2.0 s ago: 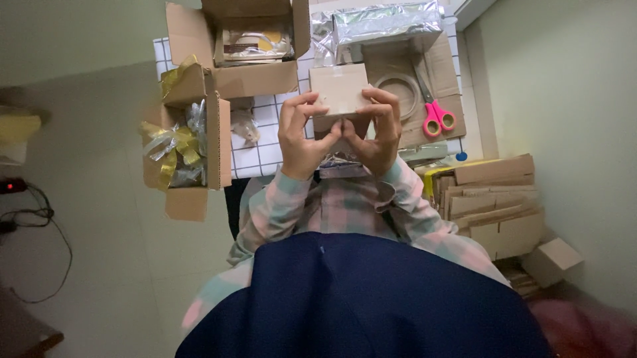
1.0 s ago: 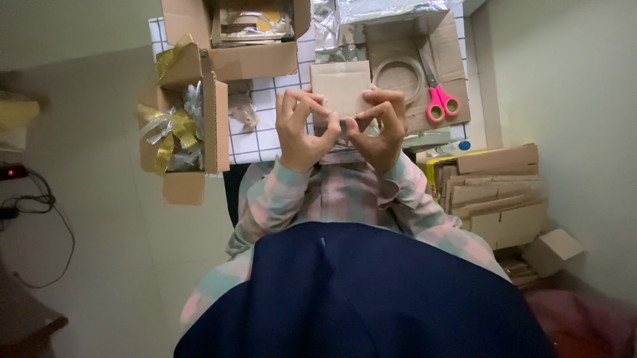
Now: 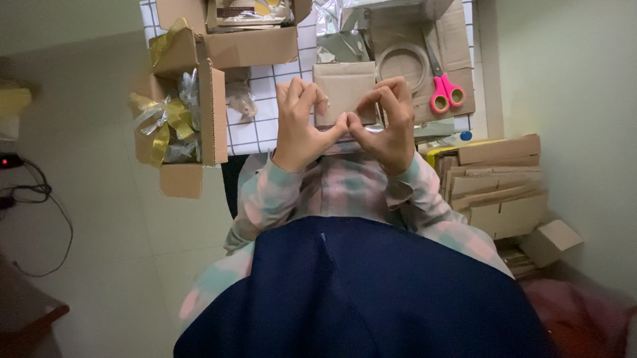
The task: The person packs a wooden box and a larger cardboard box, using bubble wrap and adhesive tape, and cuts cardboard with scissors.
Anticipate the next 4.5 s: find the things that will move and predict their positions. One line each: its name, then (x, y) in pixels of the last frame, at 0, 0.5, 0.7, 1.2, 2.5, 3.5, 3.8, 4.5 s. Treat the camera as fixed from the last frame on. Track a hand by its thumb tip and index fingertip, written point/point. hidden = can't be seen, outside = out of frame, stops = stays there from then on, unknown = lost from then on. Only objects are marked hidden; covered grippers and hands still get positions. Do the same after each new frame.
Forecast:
small taped cardboard box: (345, 93) (343, 93) (342, 87) (335, 97) (336, 100) stops
left hand: (345, 117)/(321, 115) (337, 130)/(316, 64) (337, 127)/(306, 58) (329, 127)/(311, 63) (335, 118)/(320, 91) (332, 130)/(315, 91) (333, 121)/(315, 89) (330, 112)/(316, 88)
right hand: (349, 114)/(361, 109) (343, 129)/(341, 73) (346, 118)/(360, 65) (348, 123)/(364, 61) (340, 122)/(340, 83) (343, 121)/(345, 80) (342, 123)/(346, 82) (342, 105)/(345, 78)

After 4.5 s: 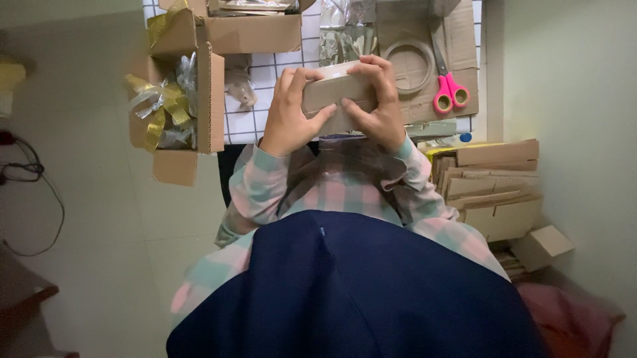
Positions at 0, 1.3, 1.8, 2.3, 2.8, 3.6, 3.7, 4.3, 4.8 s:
left hand: (333, 106)/(320, 81) (337, 100)/(323, 84) (339, 92)/(324, 89) (317, 92)/(315, 89) (307, 95)/(299, 80) (326, 108)/(312, 58) (325, 100)/(309, 55) (321, 94)/(303, 52) (312, 97)/(300, 57)
right hand: (345, 100)/(351, 72) (345, 98)/(351, 75) (346, 95)/(353, 81) (350, 95)/(354, 83) (357, 109)/(387, 67) (355, 91)/(358, 54) (351, 86)/(360, 40) (343, 94)/(363, 34) (352, 95)/(363, 34)

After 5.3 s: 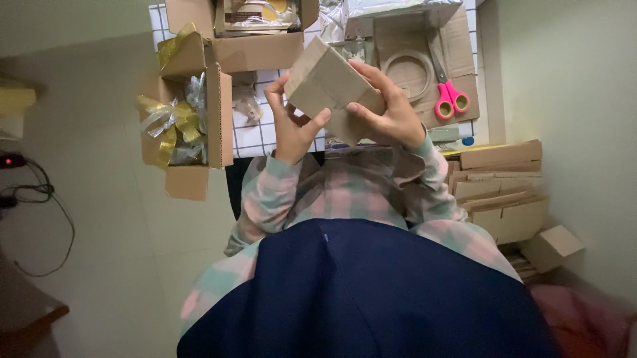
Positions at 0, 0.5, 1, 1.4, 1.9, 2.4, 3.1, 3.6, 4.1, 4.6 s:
small taped cardboard box: (334, 92) (343, 108) (342, 109) (345, 104) (341, 101) (350, 98) stops
foil-wrapped box: (403, 10) (403, 10) (403, 10) (403, 10) (403, 10) (403, 10) outside outside outside outside
left hand: (327, 112)/(289, 81) (332, 123)/(310, 71) (337, 122)/(326, 90) (330, 101)/(320, 78) (331, 94)/(315, 75) (405, 23)/outside (378, 9)/outside outside (212, 41)/outside outside
right hand: (350, 106)/(351, 63) (351, 121)/(341, 82) (349, 119)/(346, 96) (359, 94)/(363, 66) (366, 86)/(361, 66) outside (442, 3)/outside outside outside outside

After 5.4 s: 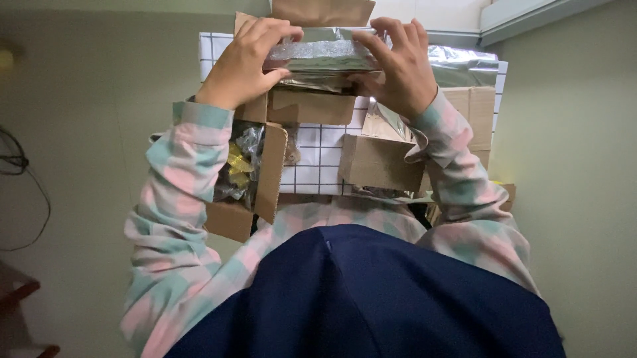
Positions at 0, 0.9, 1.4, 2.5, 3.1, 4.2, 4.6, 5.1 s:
foil-wrapped box: (326, 55) (325, 38) (316, 41) (316, 40) hidden (315, 40) stops
roll of adhesive tape: hidden hidden hidden hidden hidden (442, 147) (444, 146) (411, 149)
left hand: (285, 73)/(299, 38) (245, 49)/(243, 28) (231, 53)/(236, 35) (281, 79)/(268, 51) (424, 228)/(426, 191) (399, 202)/(413, 152) (414, 199)/(416, 154) (387, 254)/(375, 213)
right hand: (353, 73)/(357, 34) (375, 89)/(385, 45) (363, 93)/(371, 62) (381, 105)/(393, 56) (427, 174)/(441, 137) (427, 175)/(432, 161) (439, 167)/(445, 163) (437, 167)/(435, 161)

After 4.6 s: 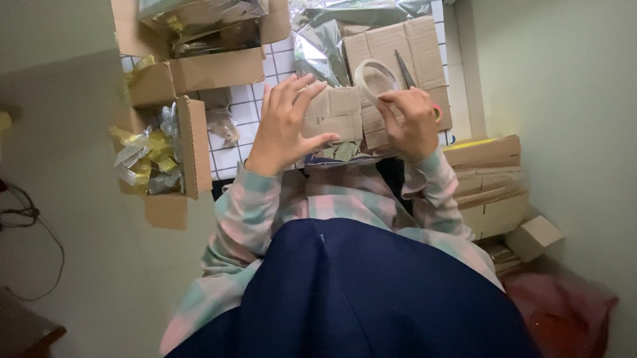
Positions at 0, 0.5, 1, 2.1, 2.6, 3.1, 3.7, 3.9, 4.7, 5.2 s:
small taped cardboard box: (326, 114) (319, 127) stops
roll of adhesive tape: (378, 83) (299, 62) (188, 42) (180, 39) (181, 34) (175, 26) stops
open cardboard box of ribbons: (159, 149) (159, 149) (159, 149) (159, 149) (159, 149) (159, 149) (155, 151) (168, 152) (180, 153) (180, 153)
left hand: (340, 138)/(324, 84) (241, 168)/(201, 113) (131, 57)/(120, 30) (134, 41)/(126, 17) (133, 36)/(118, 1) (126, 51)/(113, 20) (115, 145)/(87, 129) (120, 149)/(96, 133) (181, 175)/(152, 148) (274, 180)/(261, 161)
right hand: (376, 106)/(379, 99) (316, 72)/(301, 60) (185, 27)/(178, 25) (169, 19)/(160, 12) (177, 16)/(165, 4) (175, 26)/(163, 16) (175, 122)/(174, 132) (198, 124)/(195, 132) (246, 136)/(210, 142) (357, 136)/(366, 102)

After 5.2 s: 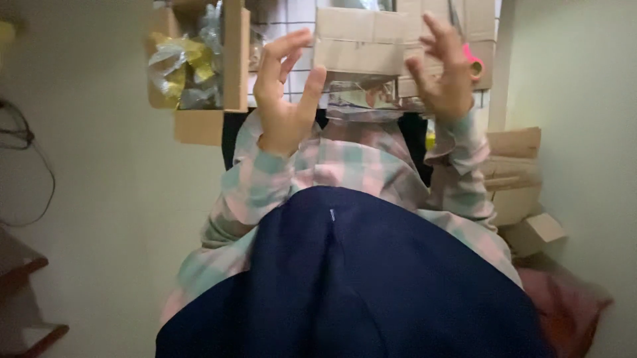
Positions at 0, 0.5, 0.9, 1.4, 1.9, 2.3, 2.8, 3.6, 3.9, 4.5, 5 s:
pink-handled scissors: (466, 50) (466, 50) (466, 50) (441, 58) (442, 57) (449, 53) (477, 42) outside (301, 40) (288, 83) (289, 68)
flat cardboard sheet: (443, 40) (443, 40) (443, 40) (443, 40) (443, 30) (448, 26) outside outside outside (112, 24) (98, 46)
left hand: (320, 67)/(308, 42) (354, 47)/(325, 6) (430, 32)/outside (453, 10)/outside outside outside outside (47, 25)/(37, 15) outside (29, 76)/(35, 67) (39, 114)/(50, 101)
right hand: (407, 55)/(424, 16) (379, 77)/(416, 25) (469, 29)/(488, 1) (460, 43)/(477, 19) (473, 31)/(483, 8) (482, 26)/(495, 2) (522, 2)/outside outside (274, 5)/outside (265, 80)/(254, 29) (267, 73)/(261, 29)

